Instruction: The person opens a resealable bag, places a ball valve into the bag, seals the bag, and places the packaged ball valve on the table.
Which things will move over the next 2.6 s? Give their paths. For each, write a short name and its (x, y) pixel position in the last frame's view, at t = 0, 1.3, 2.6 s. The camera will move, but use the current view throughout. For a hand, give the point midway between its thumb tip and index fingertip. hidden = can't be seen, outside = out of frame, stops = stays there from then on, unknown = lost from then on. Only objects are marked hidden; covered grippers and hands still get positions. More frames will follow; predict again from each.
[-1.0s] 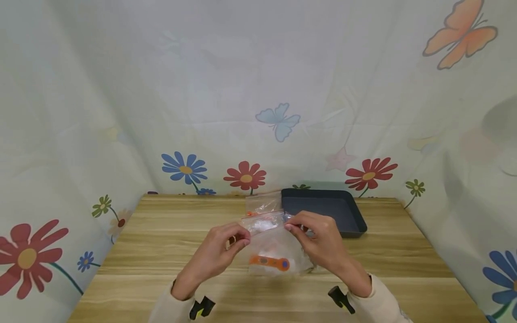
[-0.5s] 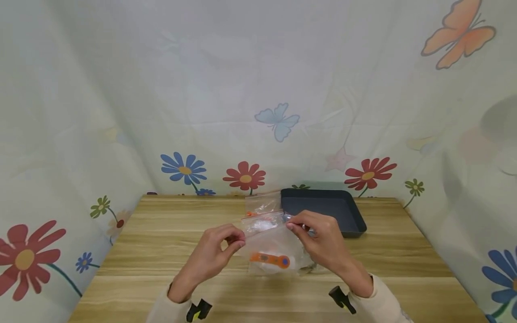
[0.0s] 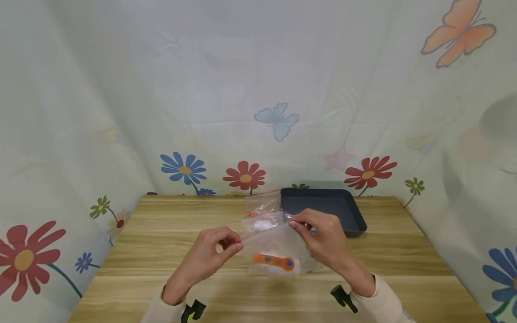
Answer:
clear resealable bag with orange-handled ball valve: (274, 254) (229, 265) (229, 251)
left hand: (247, 243) (208, 238) (213, 217)
right hand: (292, 222) (260, 239) (253, 211)

